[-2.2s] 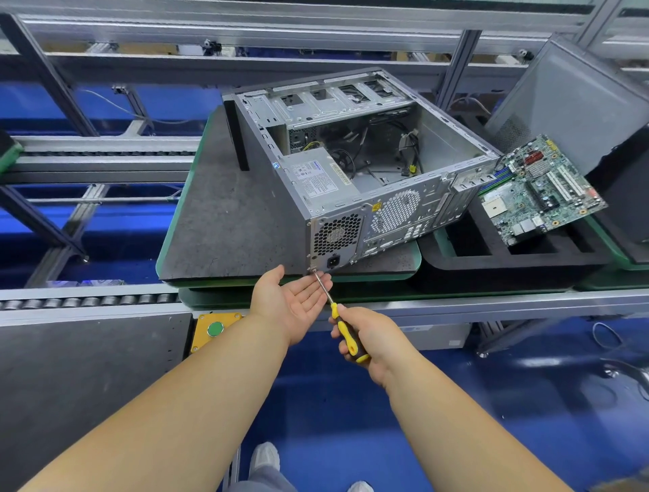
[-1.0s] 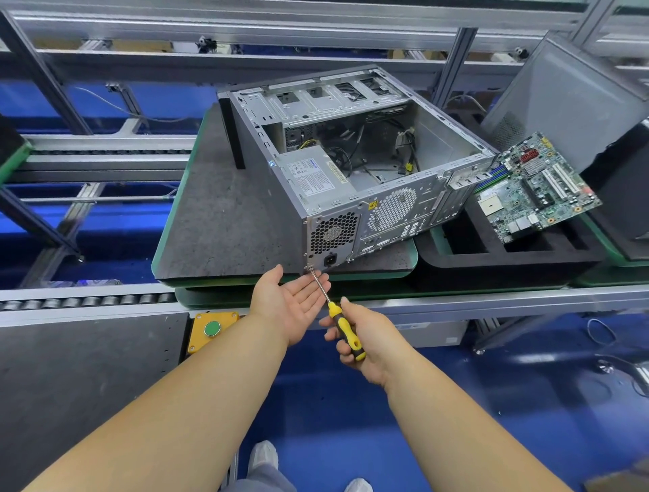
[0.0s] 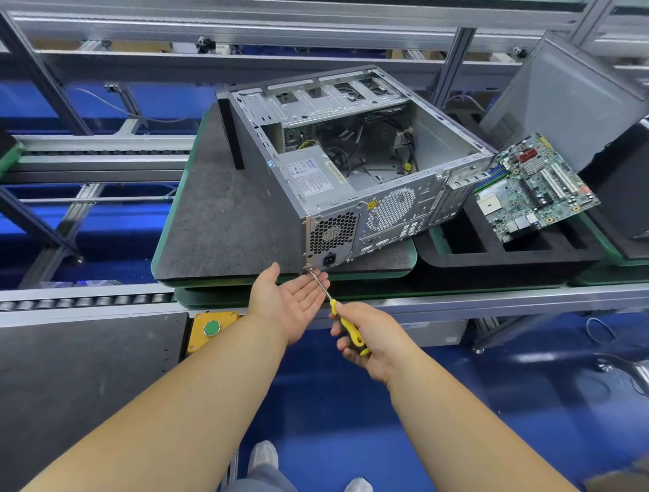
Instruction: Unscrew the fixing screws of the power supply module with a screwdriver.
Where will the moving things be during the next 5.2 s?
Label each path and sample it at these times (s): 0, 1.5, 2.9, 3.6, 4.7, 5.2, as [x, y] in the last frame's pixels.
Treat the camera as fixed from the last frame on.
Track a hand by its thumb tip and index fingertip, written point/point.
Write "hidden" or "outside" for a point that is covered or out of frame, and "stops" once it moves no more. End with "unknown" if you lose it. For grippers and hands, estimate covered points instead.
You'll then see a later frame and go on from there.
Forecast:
left hand: [280, 265]/[320, 277] [282, 267]/[320, 277] [284, 269]/[319, 276] [287, 269]/[321, 275] [295, 273]/[321, 275] [296, 274]/[321, 274]

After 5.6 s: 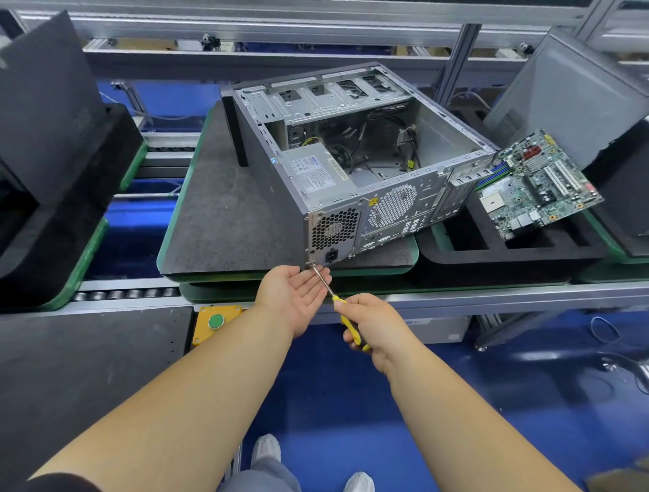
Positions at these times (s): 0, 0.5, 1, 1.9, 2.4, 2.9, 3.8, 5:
yellow and black screwdriver: [344, 313] [345, 314] [348, 316] [433, 281] [468, 264] [493, 231] [446, 223] [367, 216]
open gray computer case: [356, 161] [356, 161] [356, 161] [356, 161] [356, 161] [356, 161] [360, 159] [372, 175]
left hand: [301, 273]/[323, 270] [316, 268]/[326, 269] [315, 272]/[324, 272] [392, 264]/[401, 269] [431, 266]/[438, 272] [415, 248]/[427, 257] [345, 268]/[357, 268] [280, 267]/[295, 263]
right hand: [335, 299]/[338, 309] [336, 296]/[336, 308] [347, 302]/[336, 317] [405, 272]/[412, 283] [439, 263]/[434, 262] [468, 225]/[470, 216] [423, 226]/[424, 214] [345, 213]/[360, 199]

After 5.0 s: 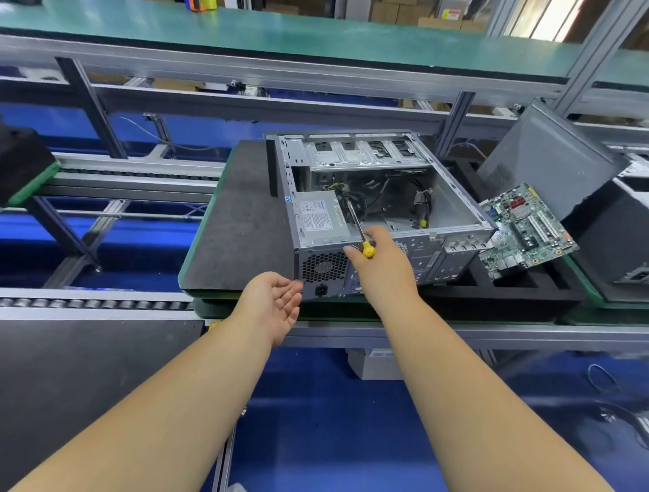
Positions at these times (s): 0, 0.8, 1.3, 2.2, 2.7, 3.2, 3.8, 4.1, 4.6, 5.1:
yellow and black screwdriver: [367, 248] [365, 328] [359, 335] [359, 335] [356, 338] [354, 343] stops
left hand: [289, 287]/[303, 284] [332, 310]/[341, 308] [334, 310]/[345, 302] [344, 309]/[347, 301] [341, 308]/[345, 301] [351, 309]/[351, 313] [346, 309]/[353, 309] stops
right hand: [348, 244]/[362, 233] [356, 329]/[360, 327] [353, 329]/[355, 332] [355, 328]/[355, 332] [348, 331]/[352, 333] [344, 331]/[349, 334] [355, 325]/[341, 341] [353, 327]/[343, 339] [354, 326]/[345, 338] [346, 325]/[354, 335]

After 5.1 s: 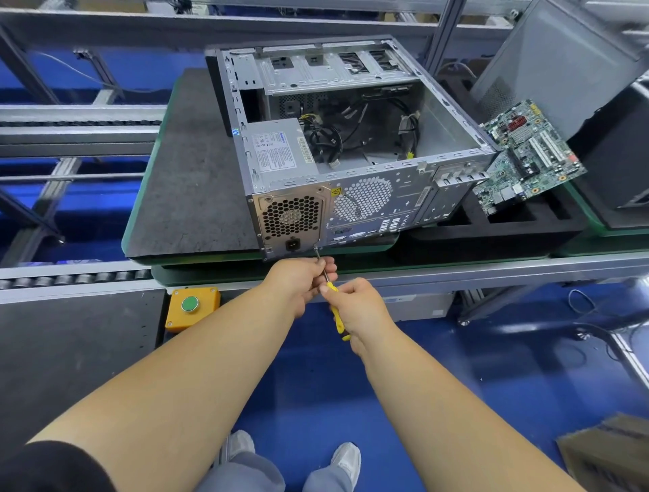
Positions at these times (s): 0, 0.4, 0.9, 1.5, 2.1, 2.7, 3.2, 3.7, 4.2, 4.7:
left hand: [319, 263]/[332, 261] [319, 263]/[331, 262] [328, 269]/[330, 276] [329, 264]/[327, 274] [326, 266]/[328, 274] [325, 264]/[329, 268] [325, 262]/[329, 270] [305, 271]/[324, 257] stops
right hand: [324, 282]/[334, 291] [332, 283]/[318, 298] [323, 285]/[318, 298] [323, 284]/[319, 298] [330, 284]/[315, 302] [319, 287]/[322, 297] [329, 281]/[312, 293] [324, 284]/[318, 291] [325, 280]/[315, 296] [326, 283]/[318, 300]

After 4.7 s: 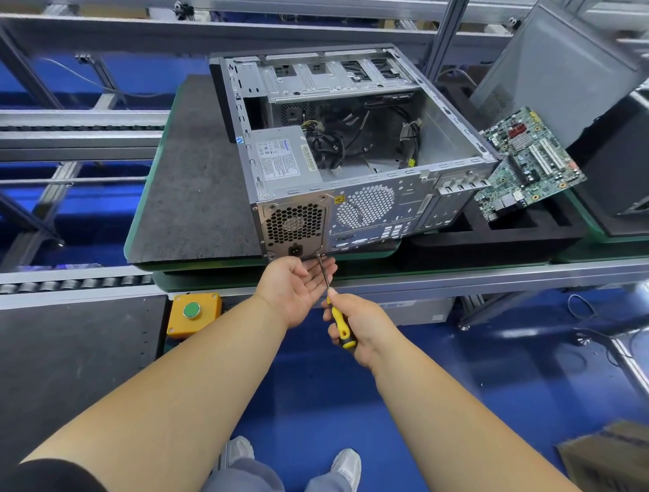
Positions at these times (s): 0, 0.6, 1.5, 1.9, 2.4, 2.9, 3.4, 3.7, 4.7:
left hand: [306, 278]/[323, 262] [307, 278]/[322, 262] [309, 278]/[327, 262] [310, 278]/[328, 261] [310, 279]/[327, 261] [309, 278]/[328, 261] [309, 278]/[327, 262] [309, 279]/[328, 263] [329, 266]/[328, 277]

